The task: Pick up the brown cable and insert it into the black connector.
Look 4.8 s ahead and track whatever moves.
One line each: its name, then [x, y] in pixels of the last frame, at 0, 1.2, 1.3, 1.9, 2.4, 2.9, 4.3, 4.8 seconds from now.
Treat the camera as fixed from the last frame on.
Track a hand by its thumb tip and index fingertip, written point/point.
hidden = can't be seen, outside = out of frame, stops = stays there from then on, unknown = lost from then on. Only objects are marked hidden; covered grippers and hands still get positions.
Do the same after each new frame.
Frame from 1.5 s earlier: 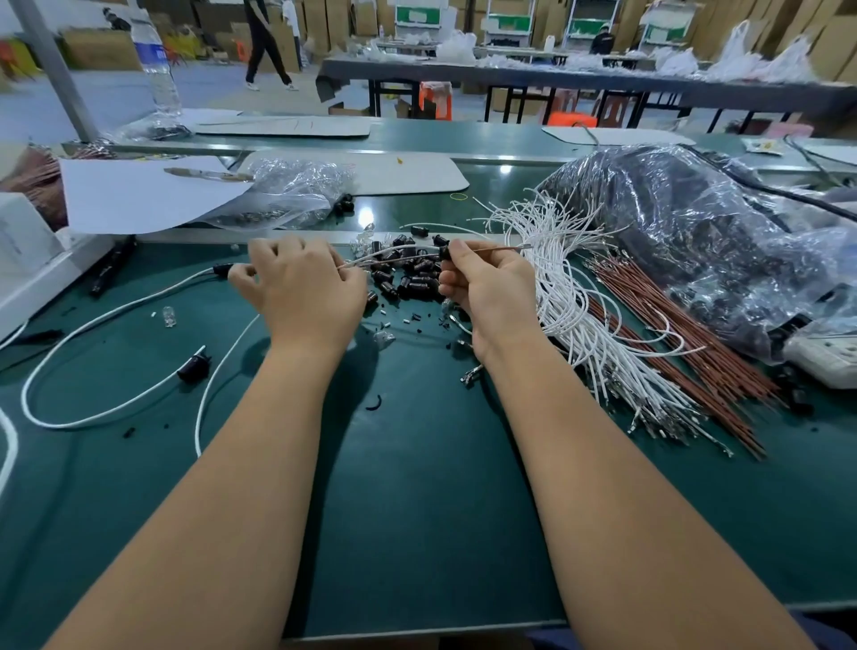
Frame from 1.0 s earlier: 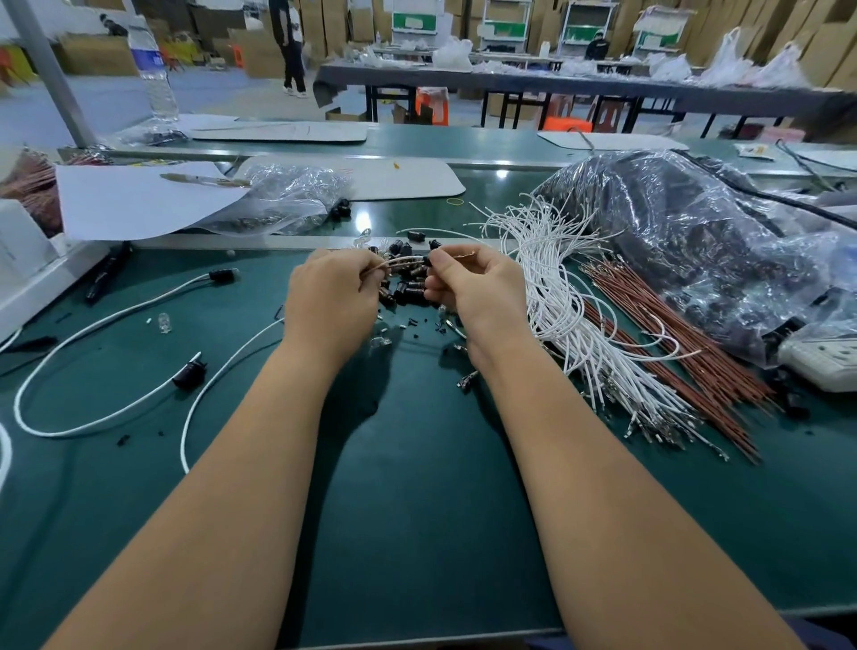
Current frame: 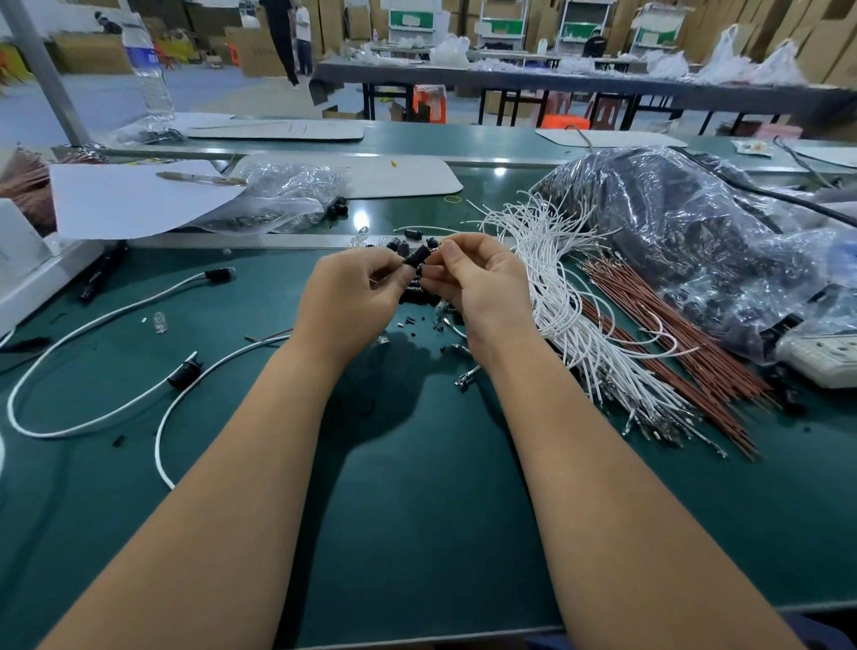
black connector: [418, 255] [424, 252] [425, 251] [419, 246] [416, 257] [380, 246] [423, 271] [424, 271]
white cable: [212, 367] [218, 368] [218, 370] [214, 367] [202, 378] [188, 376] [203, 371] [205, 373]
brown cable: [269, 340] [276, 337] [280, 335] [264, 344] [248, 346] [242, 349] [248, 347] [252, 340]
small clear bulb: [377, 340] [377, 340] [377, 340] [377, 340] [377, 340] [374, 349] [440, 268] [438, 267]
left hand: [406, 268]/[406, 280] [410, 268]/[420, 290] [410, 267]/[417, 290] [406, 256]/[410, 267] [407, 266]/[412, 265] [366, 256]/[370, 262] [411, 275]/[413, 274] [410, 274]/[409, 283]
right hand: [443, 248]/[439, 247] [446, 245]/[437, 249] [448, 244]/[438, 251] [418, 251]/[421, 264] [420, 247]/[427, 251] [371, 354]/[364, 339] [440, 251]/[449, 266] [436, 247]/[442, 268]

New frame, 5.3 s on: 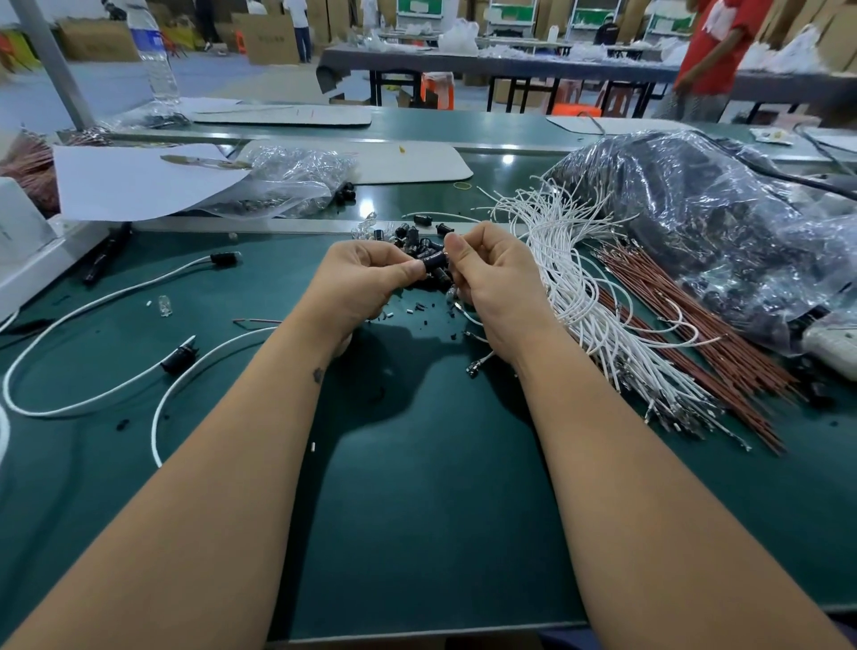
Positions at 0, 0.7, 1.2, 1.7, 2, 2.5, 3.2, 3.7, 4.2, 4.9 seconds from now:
black connector: [434, 261] [428, 260] [426, 266] [410, 235] [407, 222] [425, 230] [434, 243] [436, 249] [438, 257] [435, 260]
white cable: [206, 355] [201, 351] [204, 350] [214, 374] [215, 373] [218, 355] [211, 354] [211, 357] [209, 363] [211, 365]
brown cable: [258, 320] [247, 325] [254, 326] [270, 321] [273, 315] [270, 316] [264, 325] [270, 318] [259, 361] [262, 362]
left hand: [422, 266]/[420, 277] [416, 265]/[414, 271] [417, 261]/[416, 270] [412, 237]/[420, 239] [404, 230]/[414, 228] [403, 251]/[412, 242] [410, 252]/[416, 254] [409, 250]/[412, 254] [419, 259]/[419, 269] [422, 262]/[426, 269]
right hand: [446, 238]/[456, 260] [441, 242]/[449, 258] [436, 247]/[445, 266] [463, 225]/[461, 233] [455, 229]/[454, 240] [420, 238]/[429, 233] [423, 249]/[426, 248] [427, 250]/[431, 253] [433, 252]/[435, 255] [430, 259]/[429, 263]

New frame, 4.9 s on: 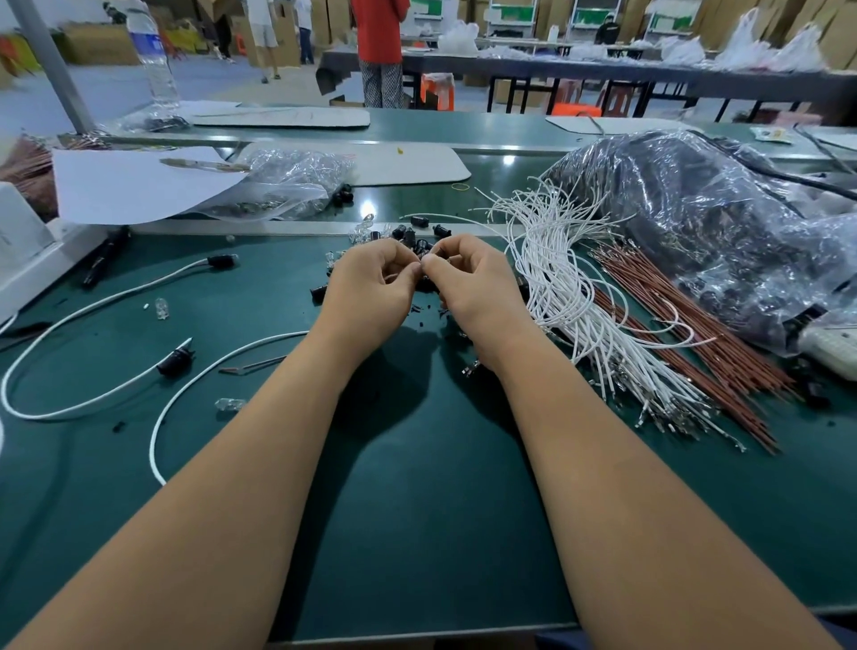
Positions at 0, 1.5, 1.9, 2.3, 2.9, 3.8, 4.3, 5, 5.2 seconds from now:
black connector: [431, 261] [435, 247] [433, 247] [431, 245] [442, 245] [416, 251] [425, 259] [426, 264] [422, 267]
brown cable: [258, 365] [262, 338] [257, 339] [253, 337] [261, 329] [258, 322] stops
small clear bulb: hidden hidden hidden hidden hidden [442, 248] [446, 252] [442, 261] [437, 266]
left hand: [418, 264]/[422, 271] [416, 255]/[421, 263] [415, 258]/[421, 260] [415, 258]/[417, 260] [408, 259]/[408, 263] [402, 258]/[408, 261] [409, 266]/[417, 268] [409, 268]/[416, 267] [407, 269]/[411, 271]
right hand: [426, 260]/[425, 265] [425, 246]/[432, 252] [423, 248]/[430, 253] [421, 244]/[431, 249] [440, 239]/[442, 241] [452, 237]/[437, 238] [451, 239]/[449, 243] [446, 248]/[444, 256] [439, 256]/[440, 266]

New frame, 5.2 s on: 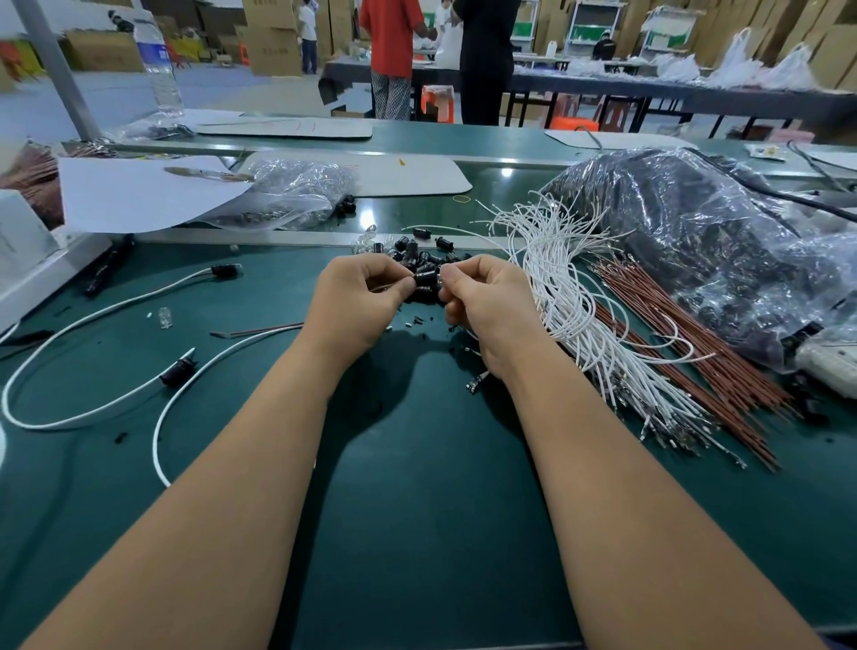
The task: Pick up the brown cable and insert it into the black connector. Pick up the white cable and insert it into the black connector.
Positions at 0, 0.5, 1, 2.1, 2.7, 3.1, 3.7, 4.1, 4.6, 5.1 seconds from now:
black connector: [426, 280] [432, 278] [430, 280] [426, 282] [406, 246] [410, 246] [366, 208] [320, 215] [303, 224] [320, 240]
white cable: [209, 365] [212, 363] [211, 364] [211, 369] [207, 377] [213, 394] [206, 395] [171, 368] [160, 364] [154, 359]
brown cable: [258, 331] [262, 328] [262, 327] [270, 321] [253, 330] [283, 309] [267, 308] [244, 317] [220, 326] [244, 328]
left hand: [410, 282]/[414, 283] [418, 285]/[420, 286] [415, 280]/[419, 282] [416, 282]/[414, 288] [392, 259]/[402, 250] [410, 251]/[418, 245] [367, 222]/[376, 217] [310, 232]/[321, 230] [298, 250]/[313, 239] [305, 263]/[319, 255]
right hand: [443, 269]/[444, 279] [449, 263]/[449, 277] [446, 264]/[448, 276] [442, 267]/[446, 281] [453, 255]/[450, 267] [443, 262]/[444, 271] [440, 294]/[419, 290] [380, 303]/[358, 267] [416, 262]/[406, 262] [345, 264]/[345, 252]

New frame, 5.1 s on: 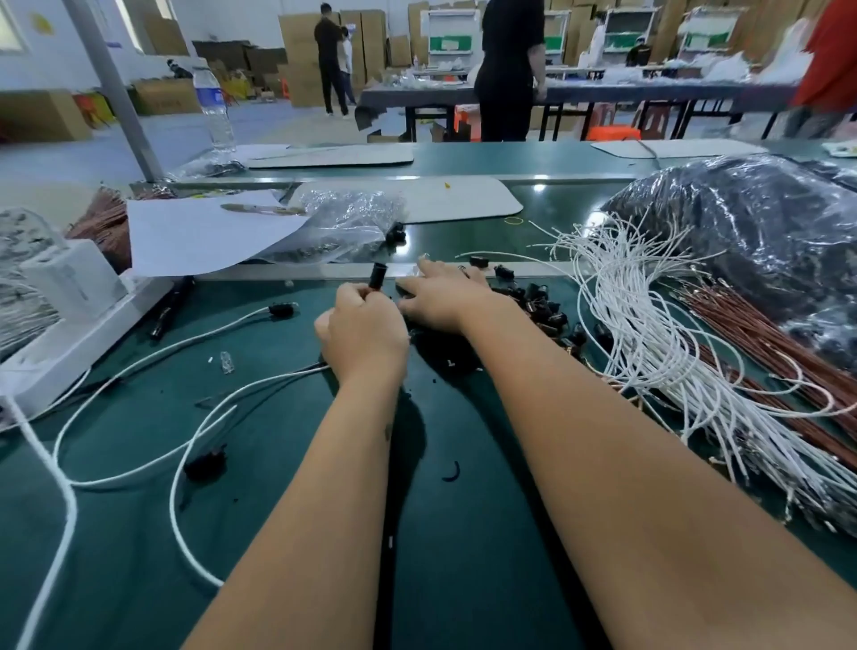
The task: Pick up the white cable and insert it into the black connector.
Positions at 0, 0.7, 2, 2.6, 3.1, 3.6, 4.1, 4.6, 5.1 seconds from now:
black connector: [378, 276] [454, 283] [497, 311] [486, 322] [520, 285] [318, 212] [291, 299] [300, 302] [300, 302]
white cable: [214, 409] [246, 427] [268, 443] [269, 443] [277, 436] [255, 230] [69, 413] [116, 390] [116, 390]
brown cable: [301, 371] [315, 385] [332, 386] [328, 389] [507, 300] [257, 232] [76, 396] [147, 373] [147, 373]
white cable: hidden hidden hidden hidden hidden hidden hidden [565, 265] [534, 227]
small clear bulb: hidden [495, 280] [511, 306] [499, 317] [535, 281] [339, 205] [306, 292] [314, 295] [314, 295]
left hand: [363, 301]/[376, 292] [435, 294]/[450, 298] [471, 307]/[477, 324] [462, 310]/[473, 328] [472, 295]/[482, 306] [244, 240]/[255, 248] [240, 346]/[258, 345] [474, 302]/[481, 295] [469, 295]/[485, 227]
right hand: [400, 298]/[398, 284] [496, 281]/[494, 265] [509, 296]/[510, 301] [492, 310]/[500, 319] [535, 273]/[531, 274] [492, 298]/[480, 289] [511, 297]/[488, 294] [620, 309]/[610, 322] [548, 277]/[537, 276]

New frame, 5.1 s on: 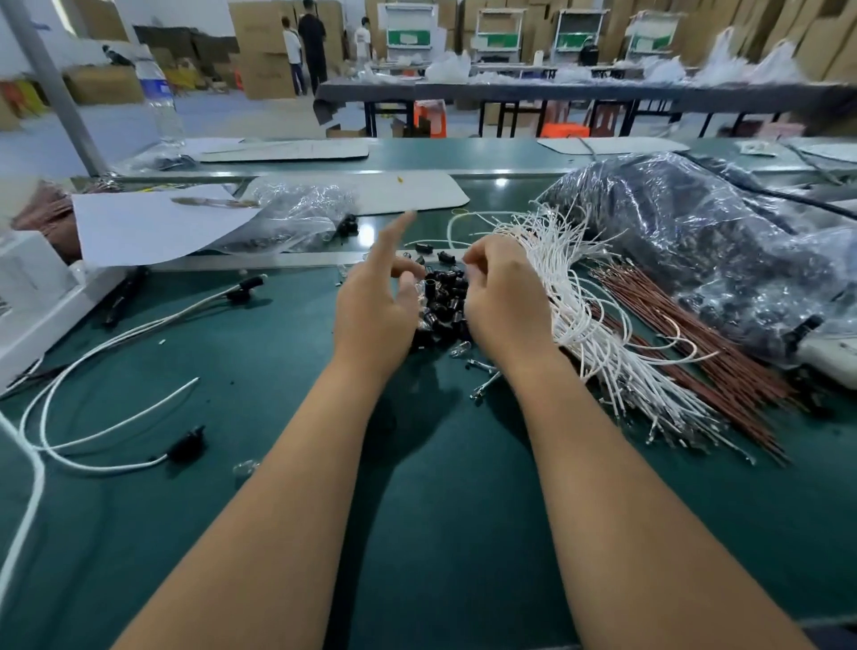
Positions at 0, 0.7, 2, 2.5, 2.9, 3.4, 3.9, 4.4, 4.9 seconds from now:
white cable: [459, 216] [426, 253] [417, 272] [415, 268] [408, 270] [446, 273] [434, 269] [419, 277] [420, 277]
black connector: hidden hidden hidden hidden hidden [379, 316] [405, 272] stops
left hand: [406, 276]/[416, 216] [291, 256]/[291, 243] [391, 261]/[390, 257] [404, 266]/[407, 267] [391, 258]/[397, 279] [371, 322]/[386, 306] [405, 282]/[404, 267] stops
right hand: [474, 260]/[464, 259] [534, 265]/[514, 247] [438, 276]/[431, 271] [432, 269]/[427, 276] [433, 277]/[424, 284] [441, 272]/[428, 265] [438, 261]/[433, 262] [432, 280]/[415, 270] [448, 285]/[425, 280]

